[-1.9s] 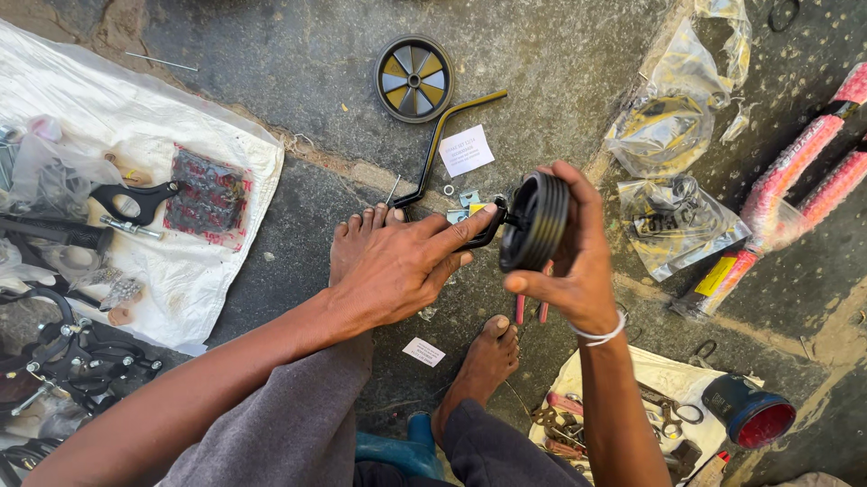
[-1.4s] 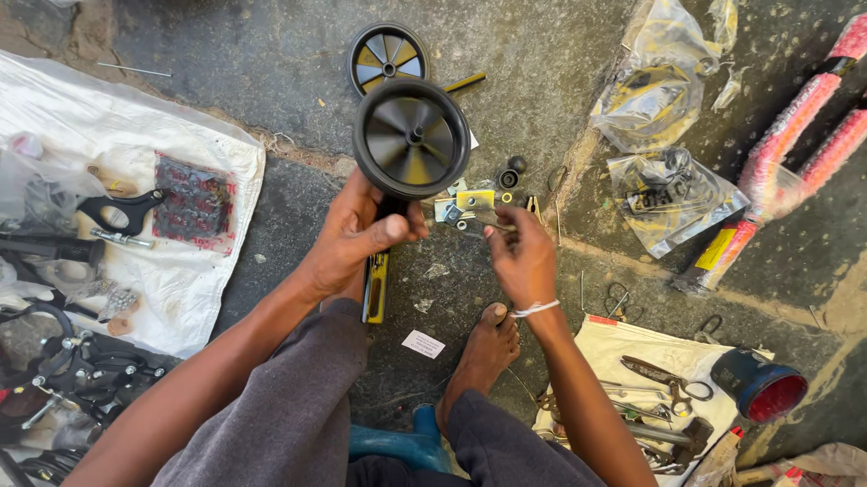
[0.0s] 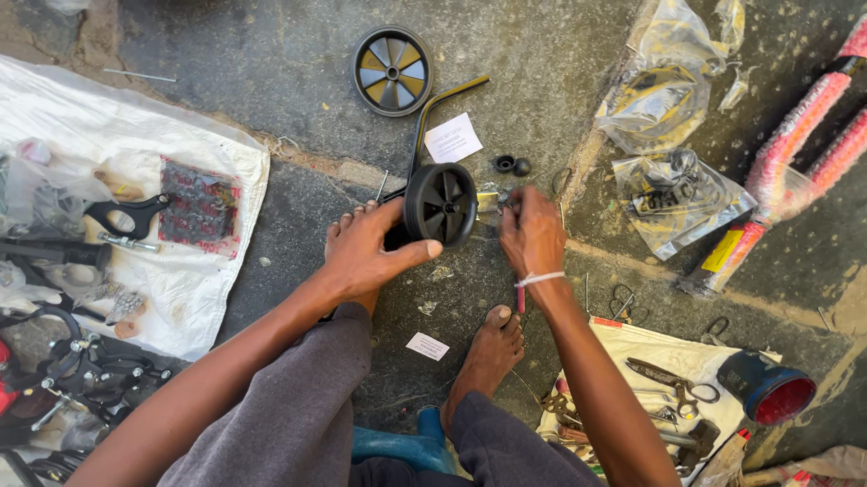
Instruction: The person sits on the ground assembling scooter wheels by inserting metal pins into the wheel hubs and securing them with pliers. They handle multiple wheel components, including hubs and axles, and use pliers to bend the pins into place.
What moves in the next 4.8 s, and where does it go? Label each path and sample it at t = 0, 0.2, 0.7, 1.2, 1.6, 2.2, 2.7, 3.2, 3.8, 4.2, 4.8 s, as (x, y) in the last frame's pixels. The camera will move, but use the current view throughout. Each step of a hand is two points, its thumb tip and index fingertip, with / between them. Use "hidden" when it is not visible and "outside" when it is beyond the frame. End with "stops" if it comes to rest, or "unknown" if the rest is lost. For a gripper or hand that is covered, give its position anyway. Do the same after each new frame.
black plastic wheel: (442, 207) (445, 218) (449, 230) (453, 234) (450, 233) (392, 192) (381, 183) (401, 205) (425, 205) (430, 206) (427, 197)
bent black axle bracket: (393, 233) (401, 243) (405, 252) (406, 255) (404, 252) (336, 255) (333, 251) (365, 234) (395, 227) (312, 272) hidden
pink-handled pliers: (522, 295) (522, 295) (522, 295) (522, 295) (522, 295) (522, 295) (522, 295) (522, 295) (522, 295) (522, 295) (531, 239)
left hand: (434, 253)/(416, 217) (444, 262)/(417, 231) (444, 277)/(416, 249) (445, 278)/(420, 257) (441, 280)/(416, 254) (392, 243)/(379, 197) (386, 236)/(373, 186) (407, 251)/(374, 231) (425, 256)/(389, 221) (421, 259)/(391, 225) (418, 218)/(417, 199)
right hand: (508, 208)/(510, 205) (482, 222)/(486, 218) (462, 243)/(468, 233) (466, 249)/(471, 241) (458, 247)/(463, 228) (486, 199)/(490, 184) (484, 220)/(489, 201) (459, 194)/(464, 182) (449, 215)/(458, 202) (448, 222)/(454, 206) (533, 258)/(545, 249)

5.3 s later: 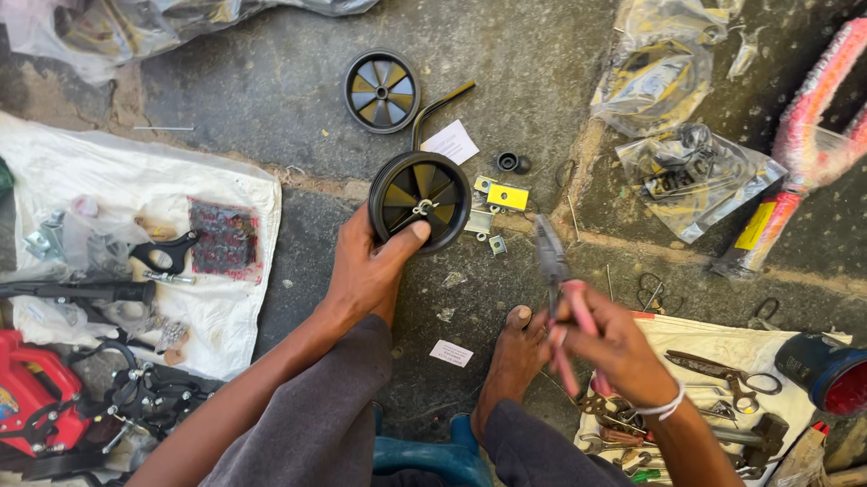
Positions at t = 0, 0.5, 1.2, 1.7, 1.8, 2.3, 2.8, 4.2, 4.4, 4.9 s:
black plastic wheel: (420, 202) (421, 211) (433, 236) (449, 262) (450, 252) (409, 230) (421, 226) (431, 216) (426, 211) (416, 182)
bent black axle bracket: hidden hidden (325, 246) (314, 213) (312, 218) (312, 285) hidden (314, 211) (313, 197) (411, 252)
pink-handled pliers: (562, 291) (500, 312) (495, 308) (515, 317) (522, 302) (514, 274) (501, 297) (514, 286) (514, 292) (495, 317)
metal split pin: (424, 207) (426, 218) (445, 251) (432, 243) (429, 242) (417, 235) (430, 235) (445, 227) (438, 217) (419, 189)
left hand: (419, 224)/(418, 206) (420, 232)/(421, 206) (432, 259)/(414, 245) (437, 280)/(415, 256) (436, 280)/(413, 255) (407, 239)/(402, 224) (416, 239)/(414, 215) (437, 241)/(413, 210) (436, 232)/(412, 198) (398, 194)/(413, 160)
right hand: (558, 334)/(552, 324) (495, 378)/(487, 372) (499, 358)/(482, 361) (520, 360)/(528, 369) (528, 352)/(530, 340) (526, 326)/(519, 286) (504, 348)/(482, 355) (500, 346)/(517, 365) (500, 333)/(504, 361) (521, 428)/(466, 388)

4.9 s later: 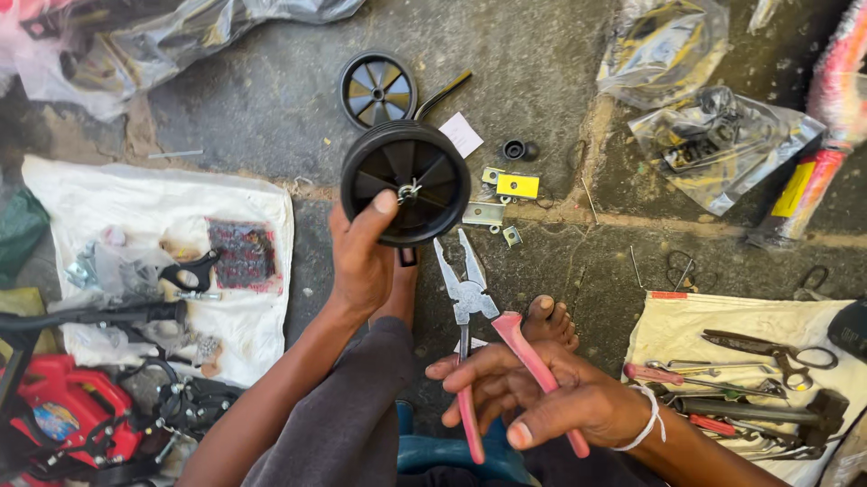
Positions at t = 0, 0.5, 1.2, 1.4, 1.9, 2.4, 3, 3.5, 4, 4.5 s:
black plastic wheel: (405, 184) (430, 212) (448, 255) (453, 259) (428, 239) (424, 218) (400, 192) (406, 206) (419, 224) (446, 227)
bent black axle bracket: (406, 254) (324, 234) (350, 191) (352, 190) (324, 219) (321, 284) hidden hidden hidden (350, 291)
pink-handled pliers: (481, 318) (526, 278) (533, 339) (536, 341) (501, 321) (516, 247) (496, 302) (603, 258) (577, 295) (577, 295)
small black hub cap: (513, 149) (513, 149) (513, 149) (513, 149) (513, 149) (513, 149) (513, 149) (513, 149) (513, 149) (470, 245)
metal split pin: (409, 191) hidden hidden hidden hidden (440, 222) (408, 202) (415, 211) (427, 226) (453, 230)
left hand: (387, 198)/(402, 161) (437, 238)/(410, 215) (455, 282)/(424, 236) (454, 282)/(430, 240) (433, 268)/(416, 225) (432, 222)/(413, 209) (394, 222)/(385, 184) (398, 215)/(398, 190) (416, 216)/(420, 218) (436, 244)/(431, 215)
right hand: (522, 430)/(468, 389) (530, 345)/(523, 335) (590, 377)/(584, 414) (592, 380)/(585, 419) (522, 366)/(520, 385) (560, 286)/(556, 243) (482, 369)/(500, 386) (573, 280)/(586, 297) (531, 186)/(539, 157) (477, 255)/(468, 225)

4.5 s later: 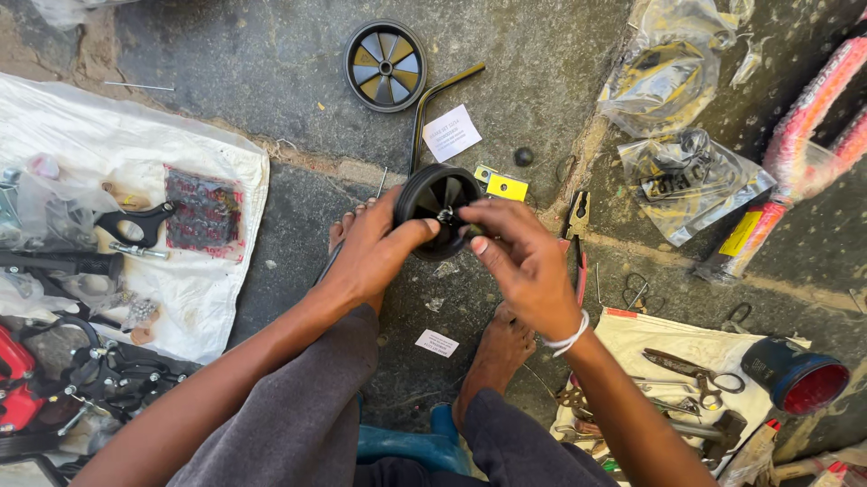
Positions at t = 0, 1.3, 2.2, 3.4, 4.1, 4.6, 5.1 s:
black plastic wheel: (439, 211) (439, 191) (447, 201) hidden hidden hidden hidden
black plastic wheel: (385, 66) (385, 66) (385, 66) (385, 66) (385, 66) (379, 52) (531, 202)
bent black axle bracket: (419, 119) (419, 119) (419, 119) (419, 119) (432, 168) (333, 169) (467, 207)
pink-handled pliers: (576, 241) (569, 245) (482, 239) (634, 239) (644, 258) stops
small black hub cap: (471, 231) (451, 196) (450, 205) hidden hidden hidden hidden
left hand: (429, 226)/(423, 197) (435, 196)/(439, 179) (448, 212)/(440, 188) (381, 217)/(378, 197) (411, 202)/(444, 192) (358, 193)/(331, 125) (458, 242)/(463, 181)
right hand: (474, 243)/(468, 212) (573, 271)/(580, 261) (485, 282)/(505, 274) (600, 248)/(629, 241) (575, 62)/(593, 45) (380, 117)/(383, 7) (538, 259)/(551, 140)

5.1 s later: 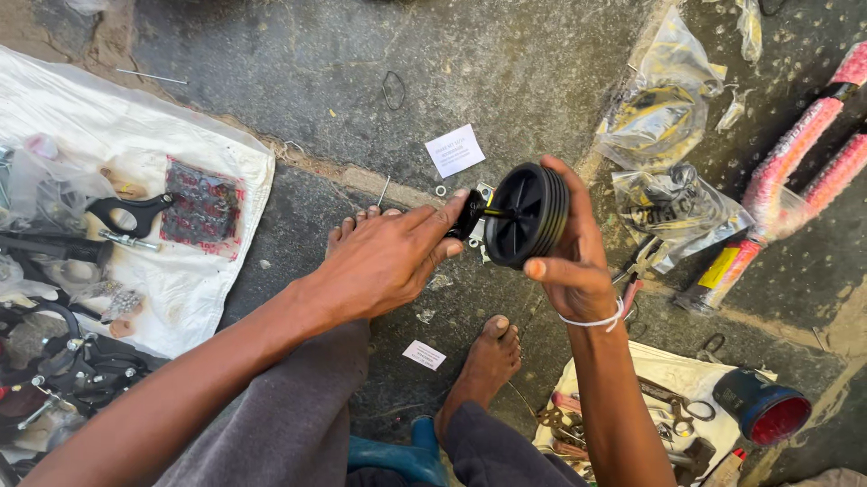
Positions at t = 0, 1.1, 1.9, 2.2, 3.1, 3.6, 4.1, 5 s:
black plastic wheel: (527, 215) (506, 207) (402, 147) (387, 147) (481, 221) (444, 179) (433, 192) (452, 218)
bent black axle bracket: (466, 216) (450, 237) (365, 257) (352, 253) (432, 242) (354, 294) (350, 302) (422, 231)
left hand: (454, 250)/(461, 192) (483, 260)/(468, 232) (362, 170)/(404, 176) (350, 176)/(391, 184) (457, 252)/(447, 227) (405, 201)/(422, 208) (394, 209)/(415, 219) (453, 234)/(418, 244)
right hand: (531, 270)/(546, 160) (551, 224)/(538, 224) (460, 206)/(461, 194) (446, 203)/(443, 187) (497, 230)/(505, 216) (547, 195)/(548, 183) (507, 222)/(498, 207) (483, 218)/(482, 212)

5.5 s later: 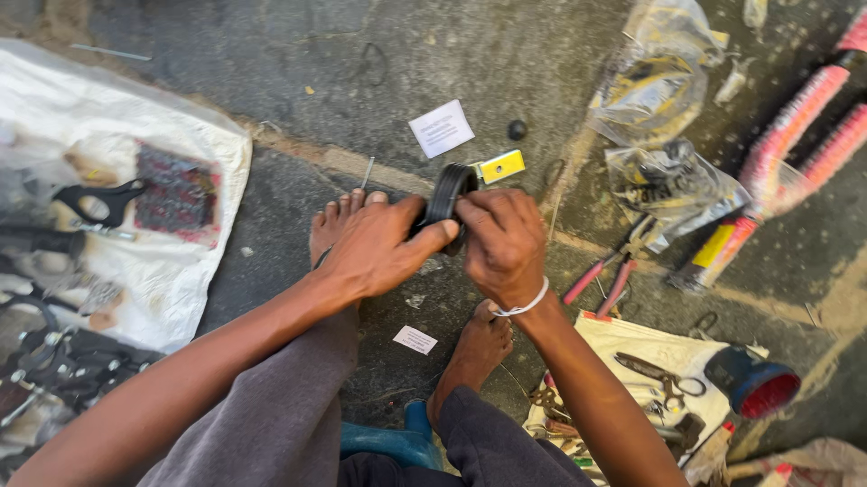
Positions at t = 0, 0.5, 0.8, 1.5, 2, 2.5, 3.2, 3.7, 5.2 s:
black plastic wheel: (452, 206) (452, 212) (432, 194) (424, 194) (423, 197) (425, 202) (421, 209) (428, 218) (406, 161)
bent black axle bracket: (417, 223) hidden hidden hidden (330, 207) (329, 208) (319, 178) (318, 174) (308, 214)
pink-handled pliers: (618, 257) (621, 254) (614, 250) (510, 272) (510, 273) (507, 274) (506, 282) (516, 281) (571, 205)
metal split pin: (466, 208) (462, 216) (441, 199) (435, 203) (435, 210) (437, 212) hidden hidden (421, 172)
left hand: (449, 228)/(414, 233) (436, 220)/(438, 203) (417, 196)/(418, 194) (420, 198)/(415, 166) (427, 215)/(410, 190) (430, 218)/(411, 193) (424, 231)/(409, 193) (425, 241)/(413, 201) (412, 180)/(378, 167)
right hand: (472, 219)/(462, 201) (617, 255)/(634, 243) (613, 270)/(620, 275) (490, 325)/(471, 328) (488, 332)/(477, 351) (485, 332)/(479, 355) (489, 339)/(470, 354) (492, 334)/(488, 359) (554, 251)/(551, 213)

